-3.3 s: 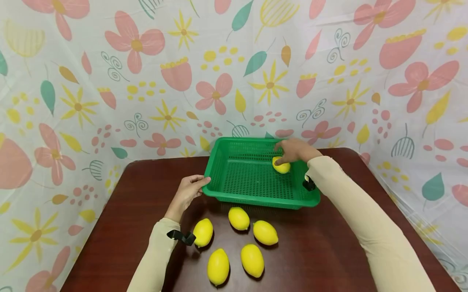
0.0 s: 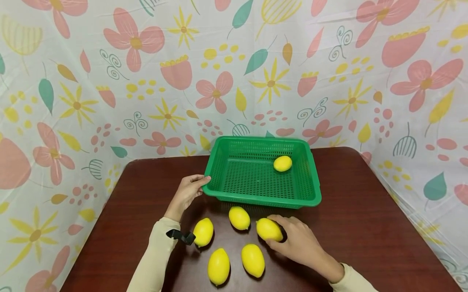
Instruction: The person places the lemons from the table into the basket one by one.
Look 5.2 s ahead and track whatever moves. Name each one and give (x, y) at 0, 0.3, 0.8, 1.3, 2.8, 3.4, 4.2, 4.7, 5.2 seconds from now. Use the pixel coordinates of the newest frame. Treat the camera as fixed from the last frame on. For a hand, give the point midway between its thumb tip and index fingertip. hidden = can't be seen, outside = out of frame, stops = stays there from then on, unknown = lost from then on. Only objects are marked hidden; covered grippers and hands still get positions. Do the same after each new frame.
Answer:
yellow lemon: (269, 230) (273, 229) (279, 215) (282, 185) (276, 174) (282, 180) stops
right hand: (274, 230) (277, 228) (284, 214) (287, 184) (282, 173) (284, 176) (284, 160) (279, 187) (263, 234)

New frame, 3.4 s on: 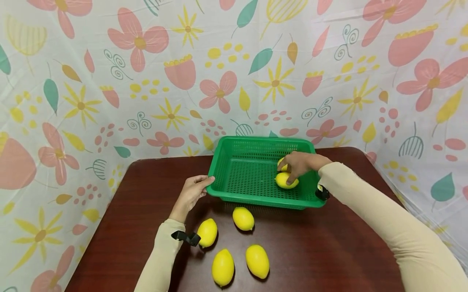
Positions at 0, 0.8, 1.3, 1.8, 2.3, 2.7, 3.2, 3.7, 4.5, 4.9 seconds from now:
yellow lemon: (257, 262) (257, 262) (257, 262) (257, 262) (257, 262) (258, 260) (259, 262) (264, 245) (272, 186) (269, 161)
right hand: (288, 177) (289, 160) (284, 187) (268, 235) (261, 252) (259, 259) (260, 260) (265, 244) (274, 184) (273, 161)

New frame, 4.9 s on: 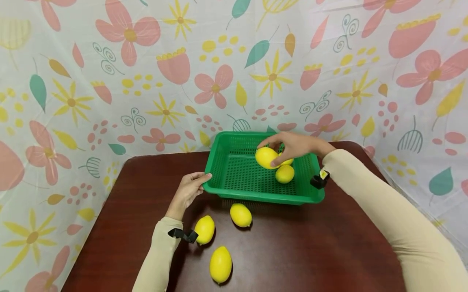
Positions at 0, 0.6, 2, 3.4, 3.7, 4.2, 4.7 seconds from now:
right hand: (271, 157) (269, 154) (269, 151) (248, 218) stops

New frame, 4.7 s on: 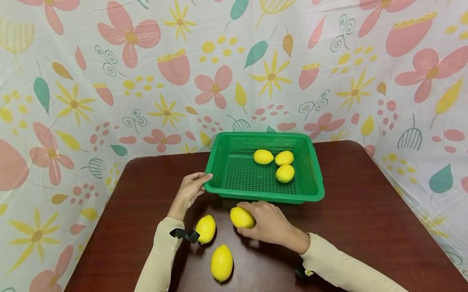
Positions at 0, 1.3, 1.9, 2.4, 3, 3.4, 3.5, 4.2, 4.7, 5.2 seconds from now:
yellow lemon: (243, 218) (260, 177) (263, 159) (263, 164) (263, 173) (264, 169) stops
right hand: (245, 218) (264, 178) (267, 159) (268, 165) (267, 165) (267, 153) (268, 153) (260, 187) (237, 231) (224, 258)

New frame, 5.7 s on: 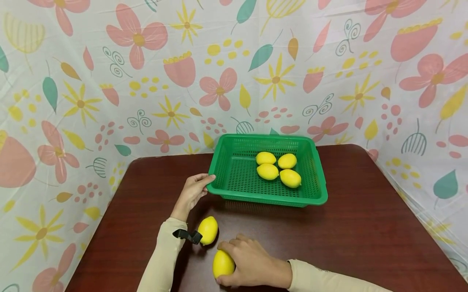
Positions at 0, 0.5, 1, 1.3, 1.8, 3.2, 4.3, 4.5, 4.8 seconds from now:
yellow lemon: (224, 264) (226, 264) (233, 255) (239, 237) (250, 196) (244, 163) (240, 157) stops
right hand: (225, 264) (228, 264) (234, 253) (243, 236) (254, 196) (250, 155) (251, 151) (248, 158) (236, 182)

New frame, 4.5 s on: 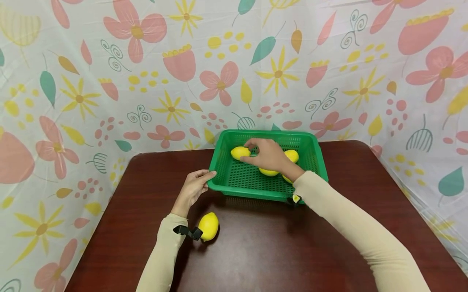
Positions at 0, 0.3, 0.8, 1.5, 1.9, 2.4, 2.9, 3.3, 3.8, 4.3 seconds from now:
yellow lemon: (208, 226) (208, 226) (208, 226) (208, 227) (208, 226) (217, 225) (227, 215) (231, 196) (239, 172) hidden
right hand: (249, 154) (237, 179) (224, 219) (212, 229) (212, 228) (221, 228) (230, 217) (234, 198) (243, 174) unknown

